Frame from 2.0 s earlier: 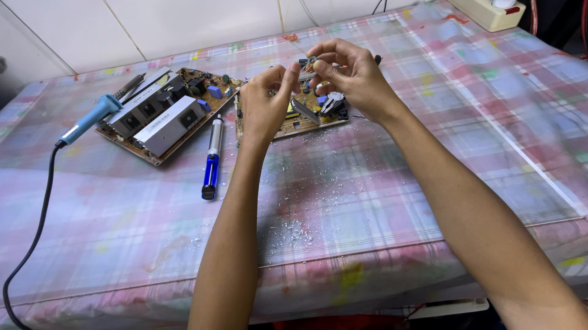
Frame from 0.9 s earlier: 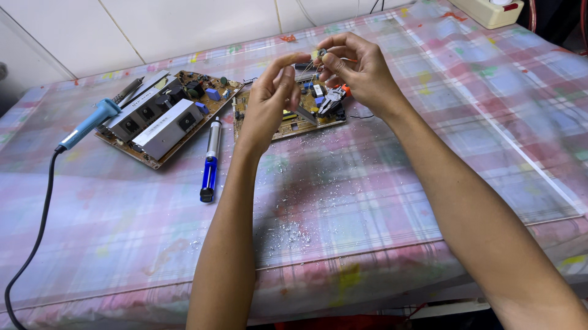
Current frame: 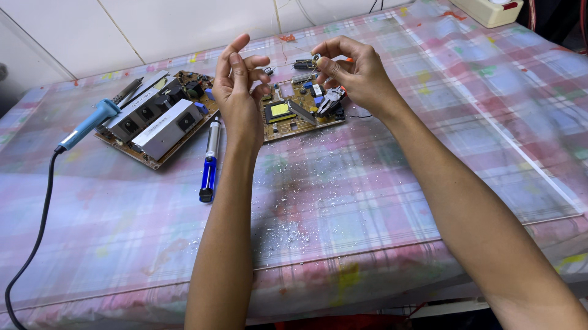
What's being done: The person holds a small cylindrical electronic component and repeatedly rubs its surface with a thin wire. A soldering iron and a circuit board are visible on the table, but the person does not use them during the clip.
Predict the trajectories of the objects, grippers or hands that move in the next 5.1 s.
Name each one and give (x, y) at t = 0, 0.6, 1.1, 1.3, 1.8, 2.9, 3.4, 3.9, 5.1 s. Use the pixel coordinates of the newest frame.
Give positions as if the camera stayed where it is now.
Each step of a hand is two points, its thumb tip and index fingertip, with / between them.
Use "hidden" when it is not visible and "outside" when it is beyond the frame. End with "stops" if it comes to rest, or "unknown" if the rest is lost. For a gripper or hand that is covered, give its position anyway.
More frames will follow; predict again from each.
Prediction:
small blue-green ring-shaped component: (317, 59) (328, 46) (334, 43) (330, 46) (328, 47) (292, 66) (294, 64) (294, 64) (283, 68)
thin copper wire: (285, 72) (264, 68) (268, 69) (270, 69) (308, 65) (255, 79) (253, 80) (256, 84) (247, 84)
left hand: (235, 54)/(246, 38) (220, 70)/(174, 63) (197, 80)/(159, 73) (199, 77)/(162, 73) (208, 65)/(171, 59) (292, 69)/(287, 62) (296, 69)/(291, 64) (295, 69)/(292, 61) (290, 72)/(281, 64)
right hand: (316, 62)/(315, 56) (329, 47)/(326, 43) (333, 44)/(332, 40) (330, 48)/(329, 41) (329, 49)/(329, 42) (294, 80)/(295, 77) (305, 68)/(311, 70) (308, 65)/(314, 68) (299, 83)/(293, 74)

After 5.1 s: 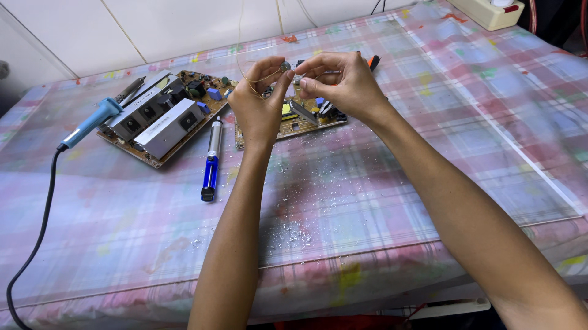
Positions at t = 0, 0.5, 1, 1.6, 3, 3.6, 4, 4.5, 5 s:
small blue-green ring-shaped component: (286, 67) (296, 66) (298, 65) (307, 65) (305, 64) (297, 59) (303, 64) (302, 65) (298, 62)
thin copper wire: (250, 82) (251, 80) (255, 78) (265, 87) (261, 88) (251, 88) (261, 88) (255, 82) (257, 88)
left hand: (292, 71)/(284, 64) (298, 70)/(292, 61) (299, 71)/(293, 60) (305, 71)/(302, 65) (310, 71)/(302, 63) (302, 67)/(294, 55) (306, 68)/(303, 59) (303, 69)/(300, 62) (301, 70)/(296, 56)
right hand: (302, 83)/(295, 74) (305, 71)/(305, 69) (306, 64)/(310, 64) (311, 58)/(314, 62) (309, 63)/(309, 66) (303, 65)/(303, 61) (306, 57)/(307, 66) (303, 64)/(303, 65) (303, 65)/(303, 60)

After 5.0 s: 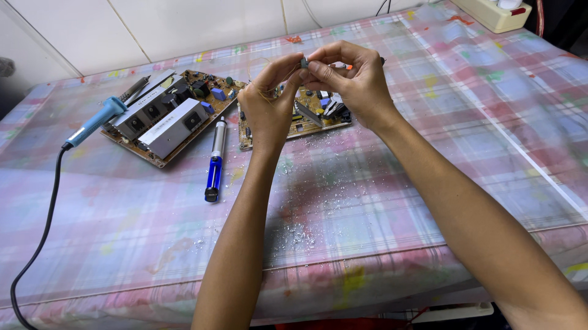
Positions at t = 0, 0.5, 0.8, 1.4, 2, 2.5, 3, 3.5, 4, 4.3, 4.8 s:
small blue-green ring-shaped component: (304, 63) (310, 69) (309, 67) (306, 67) (309, 76) (305, 68) (306, 68) (305, 75) (307, 70) (310, 78) (305, 71)
thin copper wire: (263, 89) (265, 89) (262, 89) (255, 86) (260, 74) (267, 87) (259, 86) (272, 85) (286, 72) (292, 86) (295, 71)
left hand: (307, 71)/(303, 57) (311, 74)/(309, 65) (311, 74)/(309, 66) (309, 73)/(301, 64) (314, 81)/(310, 67) (308, 73)/(299, 62) (310, 75)/(303, 70) (303, 73)/(304, 78) (297, 69)/(301, 70) (310, 74)/(305, 70) (289, 69)/(299, 74)
right hand: (309, 67)/(309, 62) (314, 66)/(313, 67) (308, 69)/(312, 63) (309, 68)/(311, 70) (312, 79)/(312, 73) (310, 64)/(307, 55) (306, 79)/(305, 57) (303, 82)/(304, 72) (304, 79)/(308, 66) (307, 83)/(306, 67) (303, 78)/(303, 65)

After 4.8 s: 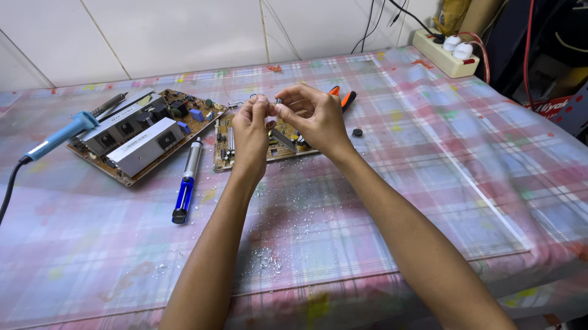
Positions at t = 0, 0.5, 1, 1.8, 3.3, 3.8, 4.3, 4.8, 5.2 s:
thin copper wire: (269, 101) (266, 89) (275, 95) (266, 101) (267, 97) (270, 99) (263, 98) stops
left hand: (264, 98)/(274, 104) (272, 89)/(265, 83) (276, 97)/(276, 95) (276, 97)/(274, 94) (277, 95)/(277, 92) (265, 95)/(267, 93) (270, 95)/(268, 90) (265, 94)/(262, 88) (244, 87)/(243, 87)
right hand: (277, 107)/(277, 96) (280, 96)/(279, 85) (285, 104)/(286, 89) (280, 108)/(281, 91) (280, 102)/(285, 84) (291, 97)/(291, 83) (275, 102)/(278, 85) (278, 101)/(280, 86) (281, 99)/(284, 85)

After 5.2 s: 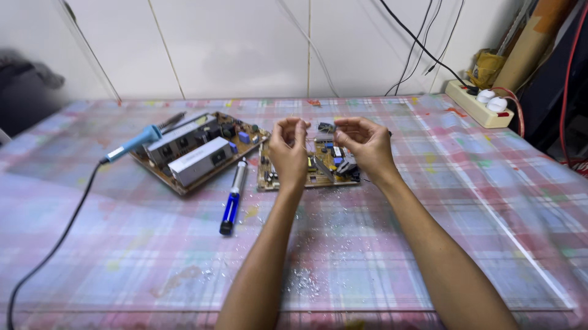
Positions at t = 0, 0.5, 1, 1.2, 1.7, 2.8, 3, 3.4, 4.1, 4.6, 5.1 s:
small blue-green ring-shaped component: (332, 129) (333, 127) (329, 132) (326, 131) (345, 121) (333, 127) (333, 125) (333, 127) (334, 126) (328, 131) (339, 120)
thin copper wire: (317, 128) (320, 128) (314, 129) (317, 125) (335, 101) (317, 99) (327, 95) (333, 94) (328, 128) (323, 115) (342, 112)
left hand: (303, 122)/(301, 121) (320, 128)/(318, 128) (316, 125)/(310, 120) (317, 131)/(309, 120) (309, 145)/(312, 129) (327, 127)/(326, 127) (326, 126)/(325, 125) (327, 126)/(325, 125) (327, 133)/(326, 129) (323, 127)/(322, 124) (330, 139)/(335, 129)
right hand: (333, 134)/(337, 122) (336, 132)/(337, 119) (332, 138)/(331, 125) (331, 137)/(330, 128) (346, 126)/(348, 117) (335, 129)/(338, 118) (334, 129)/(336, 118) (332, 129)/(335, 115) (330, 133)/(334, 118) (323, 138)/(327, 122) (341, 122)/(340, 116)

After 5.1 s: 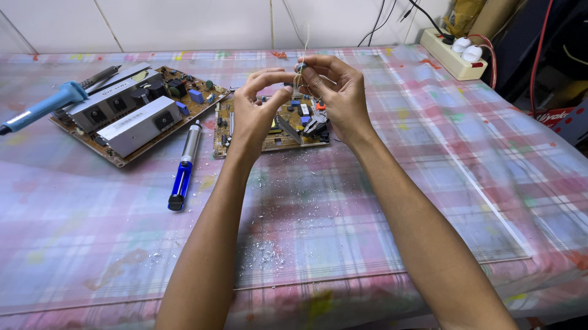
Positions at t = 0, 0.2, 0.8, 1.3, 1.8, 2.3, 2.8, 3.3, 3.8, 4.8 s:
small blue-green ring-shaped component: (300, 68) (297, 71) (283, 74) (281, 76) (285, 76) (288, 76) (294, 76) (287, 72) stops
thin copper wire: (303, 57) (313, 64) (321, 82) (293, 82) (317, 83) (319, 91) (316, 88) (294, 84) (291, 59) (310, 75)
left hand: (290, 91)/(296, 79) (289, 78)/(289, 72) (287, 80)/(285, 68) (285, 81)/(282, 68) (290, 82)/(286, 69) (290, 83)/(289, 72) (298, 81)/(295, 71) (290, 79)/(288, 66) (289, 80)/(291, 67) (294, 76)/(290, 63)
right hand: (302, 70)/(301, 62) (301, 74)/(302, 67) (298, 73)/(296, 72) (301, 79)/(293, 70) (292, 80)/(293, 81) (296, 80)/(298, 81) (297, 80)/(301, 77) (294, 73)/(296, 74) (296, 69)/(298, 68) (290, 74)/(291, 71)

